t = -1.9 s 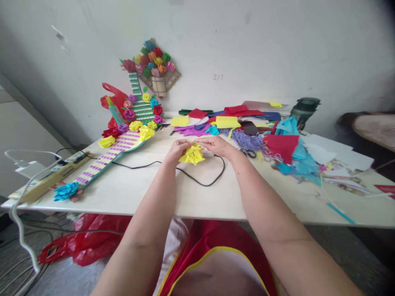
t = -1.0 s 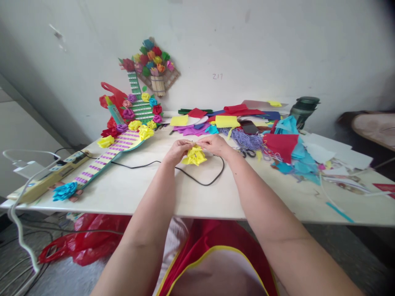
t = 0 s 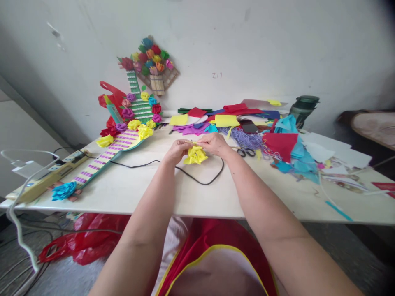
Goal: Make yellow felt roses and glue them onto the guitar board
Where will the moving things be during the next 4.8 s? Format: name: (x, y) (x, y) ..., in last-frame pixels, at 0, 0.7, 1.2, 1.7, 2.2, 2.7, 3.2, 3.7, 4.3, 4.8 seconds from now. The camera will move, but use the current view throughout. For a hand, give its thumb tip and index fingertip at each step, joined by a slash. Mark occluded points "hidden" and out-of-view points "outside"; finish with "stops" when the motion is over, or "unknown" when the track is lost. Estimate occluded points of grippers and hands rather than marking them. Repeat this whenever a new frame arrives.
yellow felt rose: (196, 155) (198, 154) (197, 154) (197, 154) (197, 151) (197, 149) (198, 148) (197, 146) (197, 144) (196, 143)
thin wooden stick: (195, 143) (196, 143) (196, 143) (197, 144) (197, 141) (197, 140) (197, 139) (198, 138) stops
left hand: (194, 147)/(192, 147) (196, 144)/(192, 147) (200, 143)/(193, 148) (199, 145)/(193, 147) (197, 142)/(192, 147) (197, 141)/(191, 144) (197, 142)/(193, 142) (190, 137)/(192, 138) (197, 145)/(193, 137) (196, 142)/(191, 137)
right hand: (198, 144)/(196, 146) (198, 144)/(196, 146) (198, 145)/(196, 146) (199, 147)/(196, 149) (202, 144)/(196, 144) (201, 141)/(195, 139) (202, 142)/(194, 138) (203, 141)/(195, 139) (204, 139)/(195, 135) (204, 138)/(195, 134)

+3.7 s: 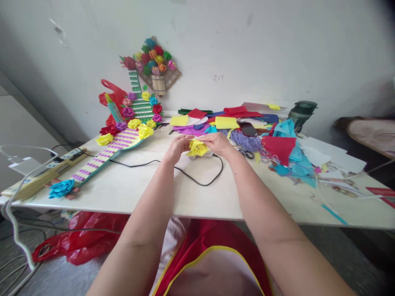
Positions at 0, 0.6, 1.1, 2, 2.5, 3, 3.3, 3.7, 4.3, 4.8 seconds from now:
yellow felt rose: (197, 147) (197, 145) (196, 144) (196, 145) (193, 144) (189, 142) (187, 141) (186, 140) (187, 138) (190, 139)
white hot glue gun: hidden (201, 153) (201, 153) (201, 153) (201, 153) (201, 153) (201, 153) (197, 153) (215, 129) (214, 129)
thin wooden stick: (199, 139) (199, 138) (200, 137) (199, 137) (201, 138) (213, 141) (219, 148) (241, 161) hidden hidden
left hand: (191, 138)/(193, 139) (198, 146)/(194, 138) (197, 143)/(191, 138) (196, 146)/(192, 135) (195, 145)/(190, 137) (192, 142)/(185, 136) (190, 141)/(185, 135) (187, 140)/(184, 135) (189, 139)/(185, 134) (192, 139)/(187, 135)
right hand: (203, 142)/(195, 140) (204, 141)/(195, 137) (204, 139)/(195, 135) (203, 140)/(194, 136) (203, 139)/(202, 140) (217, 143)/(218, 147) (217, 145)/(217, 144) (205, 158)/(200, 149) (210, 137)/(216, 142) (210, 141)/(215, 146)

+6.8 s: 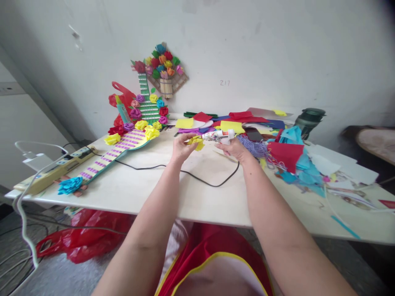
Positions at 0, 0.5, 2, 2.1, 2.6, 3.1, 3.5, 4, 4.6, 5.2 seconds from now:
yellow felt rose: (196, 143) (197, 144) (197, 145) (197, 146) (200, 149) (199, 149) (198, 150) (198, 151) (197, 147) (200, 146)
white hot glue gun: (219, 137) (219, 137) (213, 154) (215, 156) stops
right hand: (212, 146)/(222, 146) (214, 146)/(223, 148) (207, 154)/(209, 149) (210, 148)/(210, 145) (208, 143)/(200, 141) (208, 144)/(202, 141) (204, 145)/(201, 144) (204, 145)/(202, 145) (200, 144)/(203, 137) (202, 147)/(203, 138)

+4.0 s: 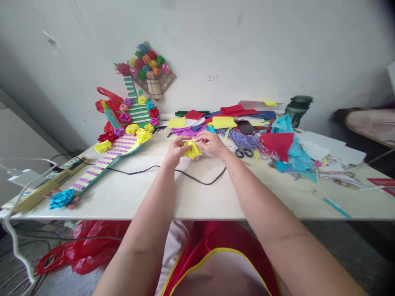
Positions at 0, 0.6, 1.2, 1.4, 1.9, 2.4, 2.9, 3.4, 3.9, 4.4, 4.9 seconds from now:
yellow felt rose: (191, 150) (190, 145) (192, 144) (194, 142) (192, 142) (194, 143) (191, 143) (188, 142) stops
thin wooden stick: (245, 162) (245, 162) (245, 162) (245, 162) (245, 162) (245, 162) (245, 162) (233, 156) (219, 148) (204, 140) (203, 140)
left hand: (192, 147)/(190, 140) (190, 142)/(186, 134) (190, 143)/(189, 134) (190, 142)/(187, 135) (191, 144)/(184, 133) (193, 148)/(188, 134) (190, 144)/(186, 135) (186, 145)/(184, 134) (185, 145)/(183, 137) stops
right hand: (196, 143)/(195, 144) (192, 142)/(195, 135) (195, 146)/(195, 136) (195, 143)/(196, 134) (194, 144)/(195, 133) (195, 149)/(193, 134) (199, 140)/(195, 135) (221, 152)/(219, 151) unknown

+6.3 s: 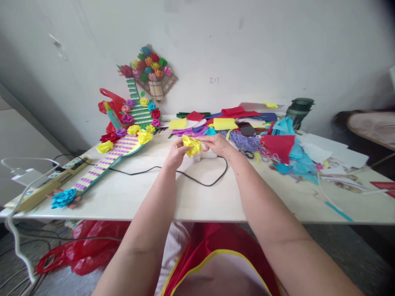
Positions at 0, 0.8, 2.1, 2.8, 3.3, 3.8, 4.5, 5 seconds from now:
yellow felt rose: (192, 146) (192, 147) (190, 145) (195, 148) (196, 149) (194, 153) (192, 156) (192, 156)
left hand: (191, 148)/(190, 139) (191, 149)/(192, 141) (188, 147)/(187, 141) (194, 152)/(196, 144) (195, 153)/(197, 145) (193, 145)/(194, 147) stops
right hand: (202, 143)/(194, 141) (203, 144)/(194, 135) (210, 147)/(209, 150) (204, 143)/(198, 138) (203, 142)/(197, 140) (200, 144)/(194, 144) (198, 148)/(190, 144) (198, 148)/(191, 145)

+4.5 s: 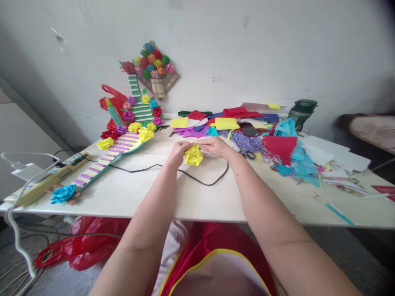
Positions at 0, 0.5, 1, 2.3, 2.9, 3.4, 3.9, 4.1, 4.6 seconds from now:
right hand: (199, 147)/(191, 143) (200, 147)/(192, 144) (197, 145)/(194, 147) (199, 147)/(196, 148) (200, 148)/(201, 153) (200, 145)/(198, 148) stops

